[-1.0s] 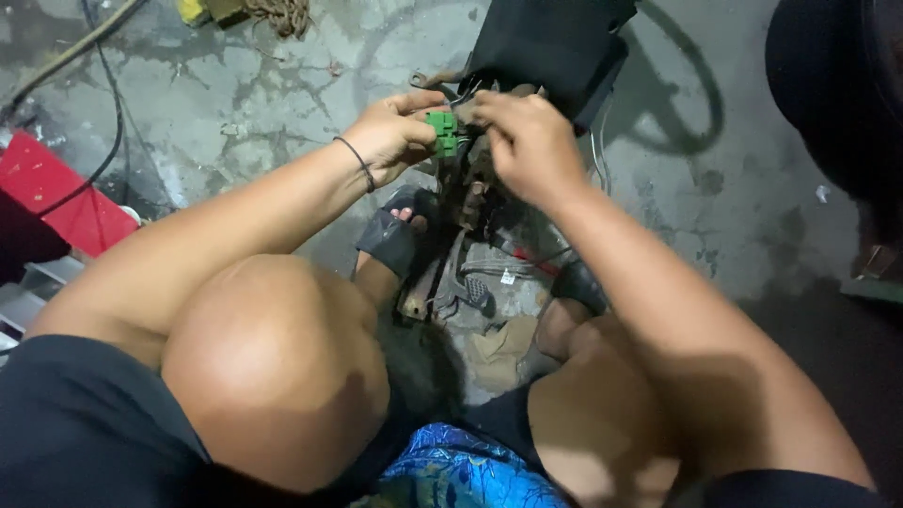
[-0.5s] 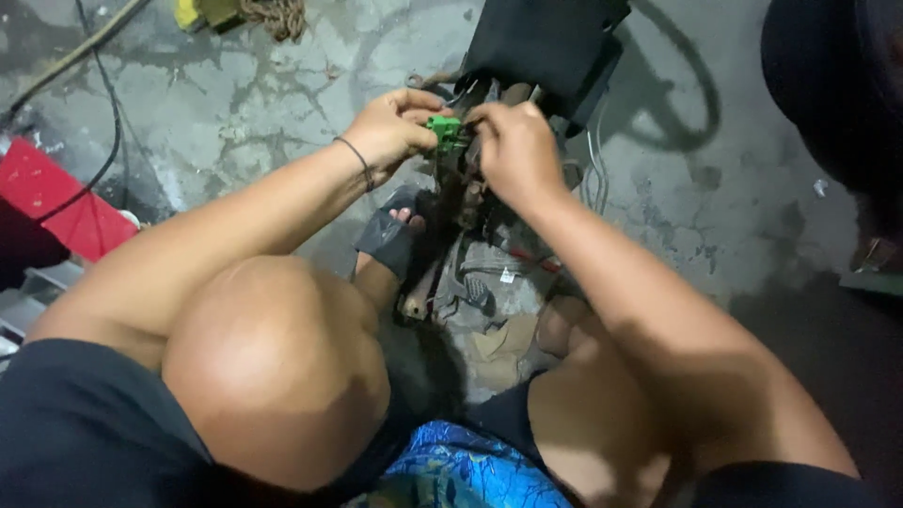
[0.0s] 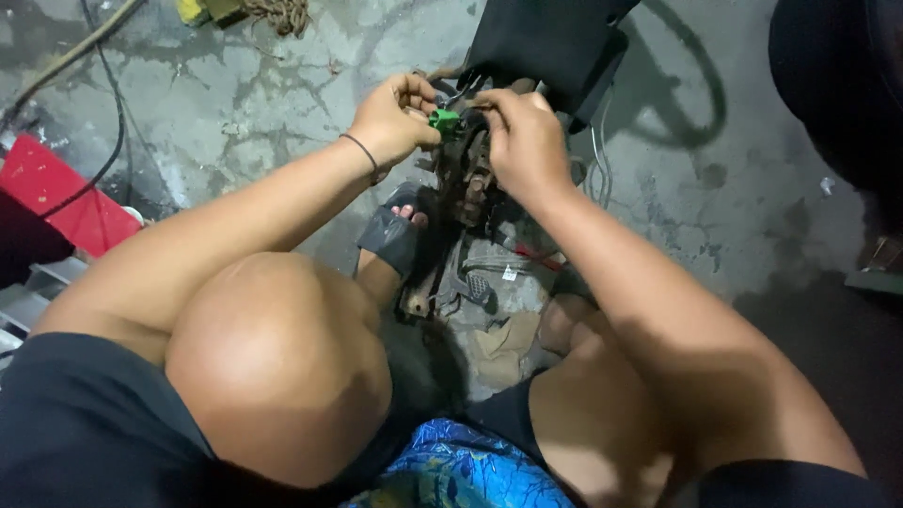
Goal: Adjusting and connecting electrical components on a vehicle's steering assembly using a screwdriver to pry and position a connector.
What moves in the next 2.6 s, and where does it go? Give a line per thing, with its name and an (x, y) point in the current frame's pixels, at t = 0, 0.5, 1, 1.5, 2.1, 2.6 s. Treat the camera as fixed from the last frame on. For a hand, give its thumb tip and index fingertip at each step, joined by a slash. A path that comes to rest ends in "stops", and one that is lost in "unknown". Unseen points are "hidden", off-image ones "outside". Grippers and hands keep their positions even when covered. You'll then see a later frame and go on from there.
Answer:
left hand: (436, 140)/(431, 105) (441, 138)/(435, 110) (449, 134)/(444, 101) (447, 132)/(436, 103) (446, 132)/(433, 104) (462, 137)/(454, 82)
right hand: (487, 124)/(471, 102) (487, 134)/(469, 114) (486, 118)/(471, 99) (487, 127)/(470, 105) (477, 121)/(461, 97) (507, 108)/(494, 95)

